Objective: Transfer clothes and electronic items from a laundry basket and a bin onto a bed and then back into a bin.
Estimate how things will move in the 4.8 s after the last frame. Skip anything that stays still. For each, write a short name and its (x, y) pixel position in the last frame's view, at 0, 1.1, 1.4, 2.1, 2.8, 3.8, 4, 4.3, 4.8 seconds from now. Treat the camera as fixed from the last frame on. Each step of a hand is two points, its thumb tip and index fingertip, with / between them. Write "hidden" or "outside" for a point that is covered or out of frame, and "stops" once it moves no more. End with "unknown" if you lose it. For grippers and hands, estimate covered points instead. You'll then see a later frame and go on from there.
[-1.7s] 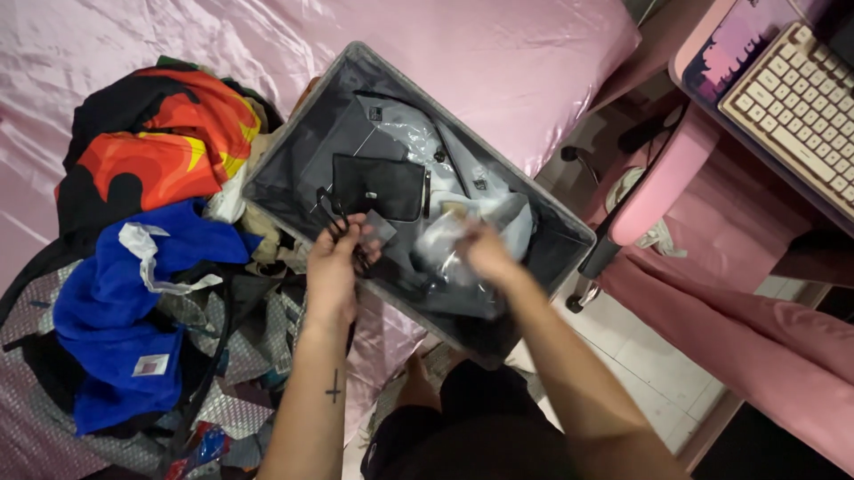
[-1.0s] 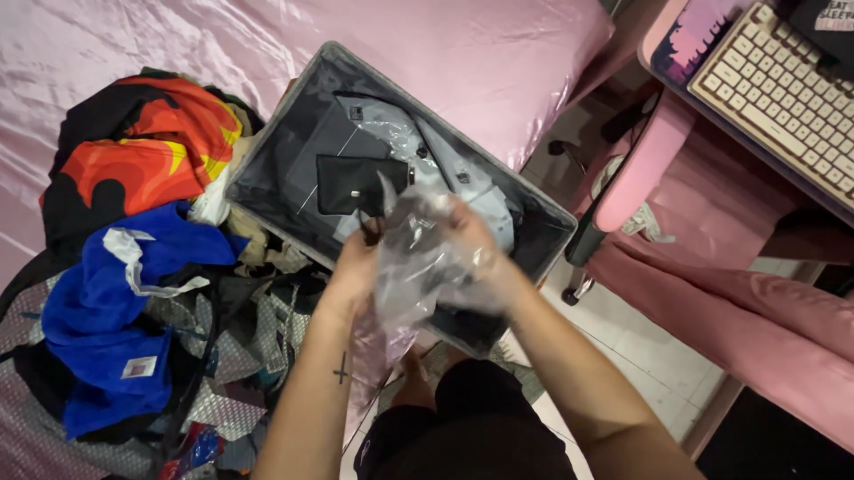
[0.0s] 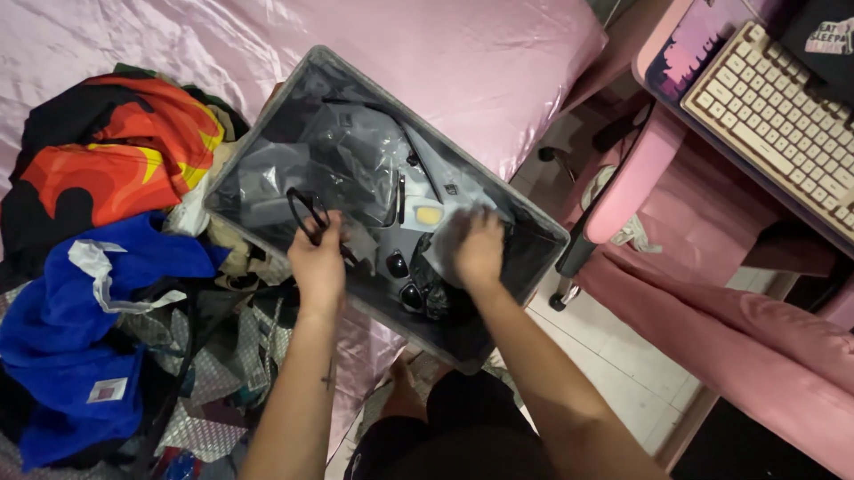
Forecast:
black-framed eyeglasses: (315, 224) (442, 273) (566, 291) (566, 291) (566, 291) hidden hidden hidden hidden
blue-lens sunglasses: (404, 281) (404, 281) (404, 281) (415, 271) (433, 254) (399, 289) (397, 294) (426, 318) (568, 251)
white sleeve with yellow lens: (438, 216) (440, 247) (526, 228) (558, 277) (533, 288) (430, 296) (448, 299) (448, 305) (595, 216)
left hand: (333, 217)/(337, 218) (430, 246)/(421, 211) (422, 262)/(406, 258) (408, 280)/(403, 267) (438, 246)/(444, 243) (404, 284)/(406, 273) (409, 283)/(405, 282) (443, 299)/(438, 298) (462, 236)/(463, 232)
right hand: (446, 238)/(457, 219) (448, 245)/(435, 231) (519, 237)/(512, 218) (566, 271)/(545, 257) (547, 297)/(531, 274) (431, 337)/(447, 310) (446, 329)/(457, 311) (444, 358)/(463, 316) (560, 251)/(580, 223)

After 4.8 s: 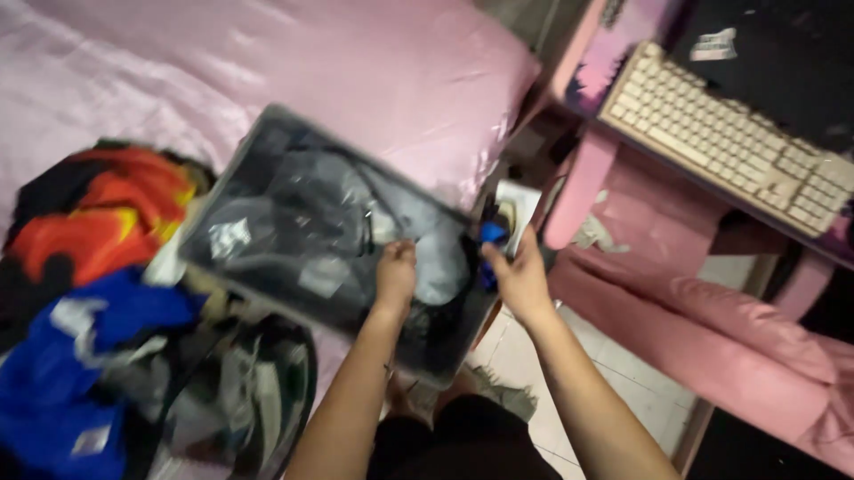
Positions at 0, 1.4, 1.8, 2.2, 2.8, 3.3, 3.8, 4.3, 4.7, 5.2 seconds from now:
blue-lens sunglasses: (494, 247) (584, 48) (611, 62) stops
white sleeve with yellow lens: (516, 213) (624, 35) (648, 52) stops
frosted plastic zip bag: (424, 240) (424, 240) (424, 225) (254, 225) (273, 273) (323, 263) (242, 221) (249, 212) (271, 241) (271, 241)
black clip-on sunglass lenses: hidden hidden hidden (396, 201) (396, 201) (396, 201) (385, 206) (398, 222) (420, 242) (488, 193)
white sleeve with dark lens: hidden hidden hidden hidden (346, 244) (346, 244) (346, 244) (346, 244) (360, 249) (377, 256)
black mailer bag with white label: (434, 324) (434, 324) (434, 324) (434, 324) (366, 309) (362, 310) (309, 283) stops
left hand: (413, 247)/(415, 244) (391, 225)/(382, 218) (408, 221)/(401, 217) (256, 271)/(246, 272) (276, 320)/(283, 302) (338, 313)/(316, 284) (248, 261)/(232, 238) (293, 245)/(241, 225) (414, 270)/(389, 243) (390, 256)/(391, 256)
right hand: (486, 247)/(500, 220) (575, 52)/(627, 24) (427, 268)/(427, 244) (432, 270)/(451, 242) (379, 366)/(371, 347) (362, 318)/(358, 293) (401, 229)/(379, 201) (414, 236)/(408, 218) (423, 249)/(427, 248) (494, 202)/(492, 205)

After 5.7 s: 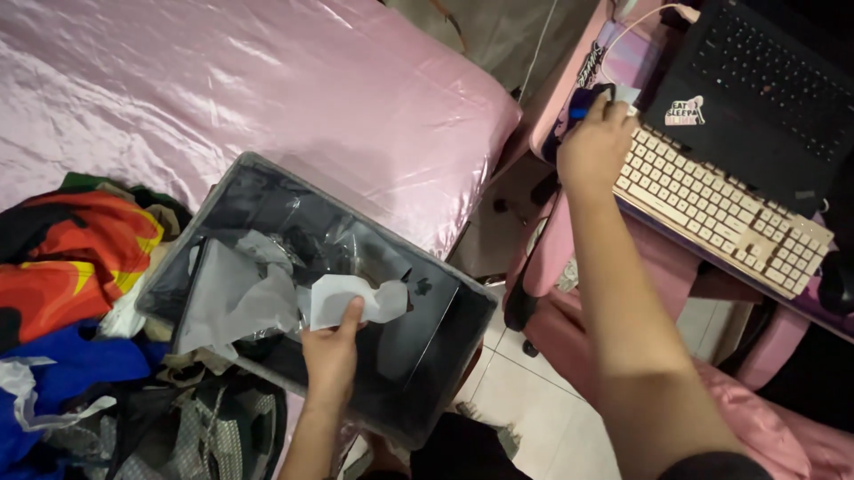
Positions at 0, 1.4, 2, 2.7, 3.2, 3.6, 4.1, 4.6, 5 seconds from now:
clear plastic bag: (318, 253) (318, 253) (318, 253) (318, 253) (318, 253) (318, 253) (318, 253) (245, 254) (202, 223)
frosted plastic zip bag: (237, 296) (237, 296) (237, 296) (237, 296) (237, 296) (237, 296) (237, 296) (197, 287) (68, 372)
black clip-on sunglass lenses: (600, 96) (559, 117) (559, 117) hidden hidden hidden hidden hidden hidden
white sleeve with dark lens: (355, 300) (244, 335) (269, 335) (353, 333) (426, 321) (702, 118) (622, 85) (559, 74) (559, 74)
left hand: (357, 301)/(356, 299) (280, 338)/(275, 326) (308, 340)/(306, 332) (372, 336)/(380, 315) (428, 348)/(388, 304) (398, 334)/(382, 300) (337, 325)/(332, 313) (311, 268)/(307, 239) (197, 245)/(159, 239)
right hand: (583, 123)/(606, 93) (369, 303)/(374, 279) (400, 264)/(411, 248) (413, 369)/(411, 353) (431, 345)/(416, 322) (659, 159)/(666, 164) (600, 121)/(618, 118) (444, 276)/(447, 273) (376, 297)/(386, 272)

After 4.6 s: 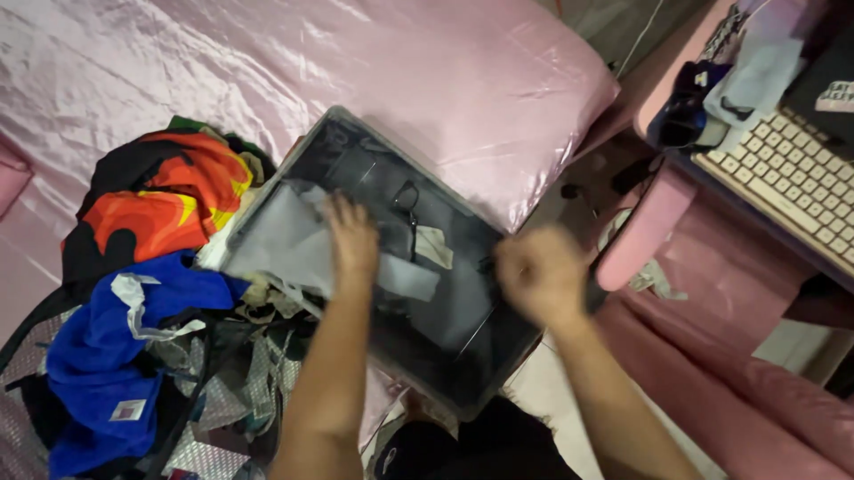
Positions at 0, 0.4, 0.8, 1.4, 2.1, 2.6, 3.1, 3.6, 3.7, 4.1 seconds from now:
black-framed eyeglasses: (407, 213) (407, 213) (407, 213) (440, 228) (474, 217) (572, 147) (626, 125) (694, 43) (695, 35) (737, 50)
clear plastic bag: (320, 213) (308, 178) (236, 190) (242, 193) (273, 201) (275, 207) (279, 202) (283, 205) (284, 202) (270, 203)
frosted plastic zip bag: (283, 240) (199, 303) (148, 293) (149, 296) (173, 334) (180, 337) (191, 316) (198, 311) (198, 308) (190, 317)
left hand: (376, 232)/(373, 204) (291, 200)/(260, 192) (246, 206)/(228, 216) (260, 204)/(242, 207) (281, 207)/(267, 228) (284, 213)/(266, 230) (285, 219)/(267, 232) (288, 217)/(271, 233) (289, 217)/(271, 234) (271, 215)/(235, 219)
right hand: (516, 250)/(520, 247) (434, 265)/(444, 242) (414, 207)/(395, 182) (447, 246)/(458, 218) (480, 252)/(490, 207) (598, 181)/(549, 174) (666, 118)/(638, 117) (675, 55)/(739, 52) (675, 54)/(746, 46) (722, 89)/(721, 99)

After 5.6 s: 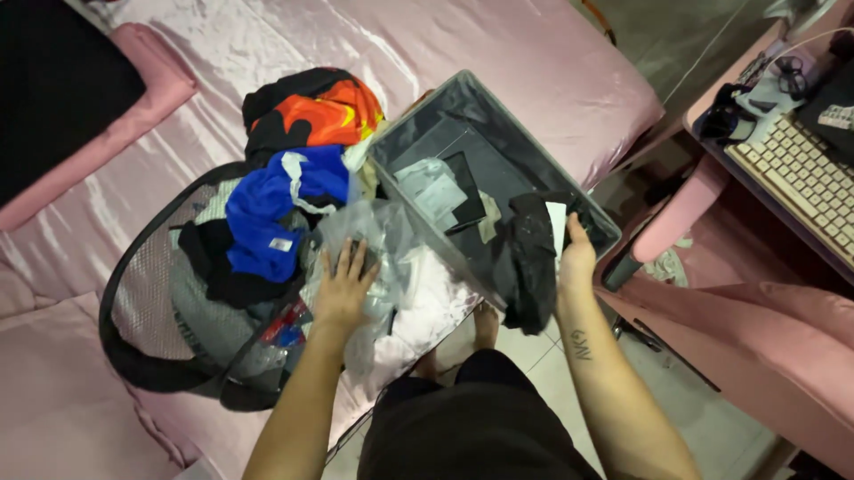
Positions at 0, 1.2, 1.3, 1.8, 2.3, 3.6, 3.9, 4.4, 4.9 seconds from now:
clear plastic bag: (363, 247) (363, 207) (356, 208) (477, 207) (608, 236) (589, 248) (584, 251) (597, 261) (552, 291)
frosted plastic zip bag: (358, 293) (471, 225) (469, 228) (517, 205) (675, 243) (645, 214) (648, 218) (665, 226) (596, 244)
black mailer bag with white label: (531, 260) (472, 346) (467, 349) (497, 278) (609, 301) (605, 277) (602, 284) (621, 298) (594, 334)
cream paper scrap: (488, 217) (488, 217) (488, 217) (488, 217) (488, 217) (488, 217) (472, 219) (456, 135) (522, 170)
small translucent white wrapper: hidden hidden hidden hidden hidden hidden (424, 230) (464, 190) (486, 216)
left hand: (374, 306)/(379, 261) (427, 237)/(405, 215) (419, 237)/(398, 219) (428, 283)/(433, 266) (456, 209)/(455, 170) (433, 229)/(429, 226) (467, 242)/(471, 228) (455, 162)/(448, 156) (493, 188)/(502, 180)
right hand: (570, 214)/(545, 213) (465, 263)/(466, 241) (464, 261)/(465, 238) (527, 220)/(519, 225) (685, 250)/(677, 242) (648, 223)/(654, 207) (655, 233)/(659, 221) (672, 238)/(671, 225) (610, 263)/(613, 244)

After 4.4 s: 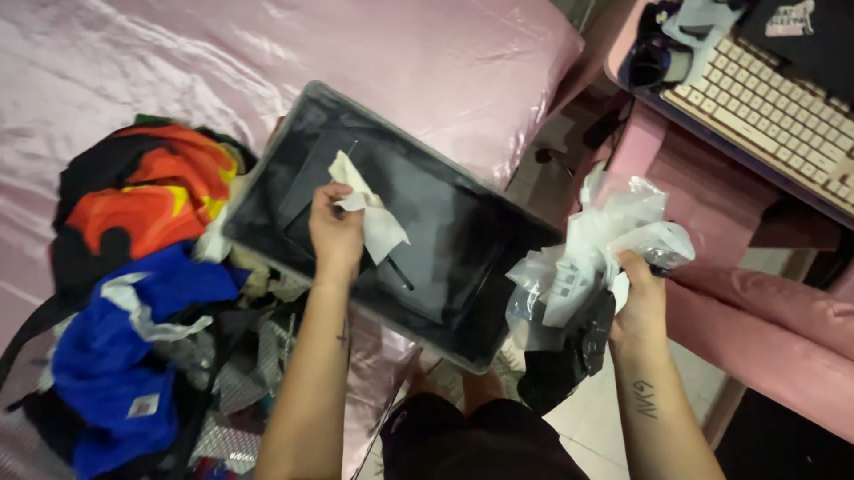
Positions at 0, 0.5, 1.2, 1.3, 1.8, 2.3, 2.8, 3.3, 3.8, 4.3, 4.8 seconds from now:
gray fabric storage bin: (394, 227) (394, 227) (394, 227) (394, 227) (394, 227) (394, 227) (394, 227) (394, 227) (394, 227) (436, 232) (474, 262)
black wallet: (310, 232) (310, 232) (310, 232) (310, 232) (310, 232) (310, 232) (310, 232) (310, 232) (334, 241) (58, 253) (58, 253)
clear plastic bag: (544, 287) (501, 330) (773, 242) (774, 237) (420, 287) (317, 308) (361, 330) (248, 350) (288, 292) (3, 357) (170, 352)
frosted plastic zip bag: (611, 237) (540, 267) (699, 214) (702, 210) (486, 295) (342, 304) (373, 315) (263, 330) (311, 279) (36, 333) (211, 351)
black mailer bag with white label: (571, 349) (547, 380) (666, 249) (670, 246) (472, 398) (368, 394) (405, 365) (306, 371) (326, 349) (124, 378) (218, 431)
cream paper scrap: (350, 177) (569, 406) hidden hidden hidden hidden hidden hidden hidden hidden hidden
small translucent white wrapper: (382, 229) (405, 273) (499, 291) (496, 302) hidden hidden hidden hidden hidden hidden hidden
black pen: (399, 273) (399, 273) (399, 273) (399, 273) (399, 273) (399, 273) (399, 273) (398, 250) (404, 266) hidden hidden
left hand: (363, 198)/(353, 194) (406, 240)/(415, 224) (498, 271)/(512, 248) (493, 277)/(509, 262) (461, 319)/(412, 287) (350, 316)/(368, 298) (396, 335)/(383, 310) (282, 355)/(281, 344) (294, 323)/(297, 309) (61, 374)/(75, 345) (136, 414)/(151, 393)
right hand: (621, 252)/(618, 234) (558, 289)/(559, 262) (733, 246)/(719, 224) (735, 247)/(721, 228) (458, 311)/(478, 285) (364, 457)/(377, 371) (412, 338)/(395, 322) (393, 253)/(401, 246) (398, 272)/(394, 251) (409, 320)/(406, 296) (548, 407)/(538, 417)

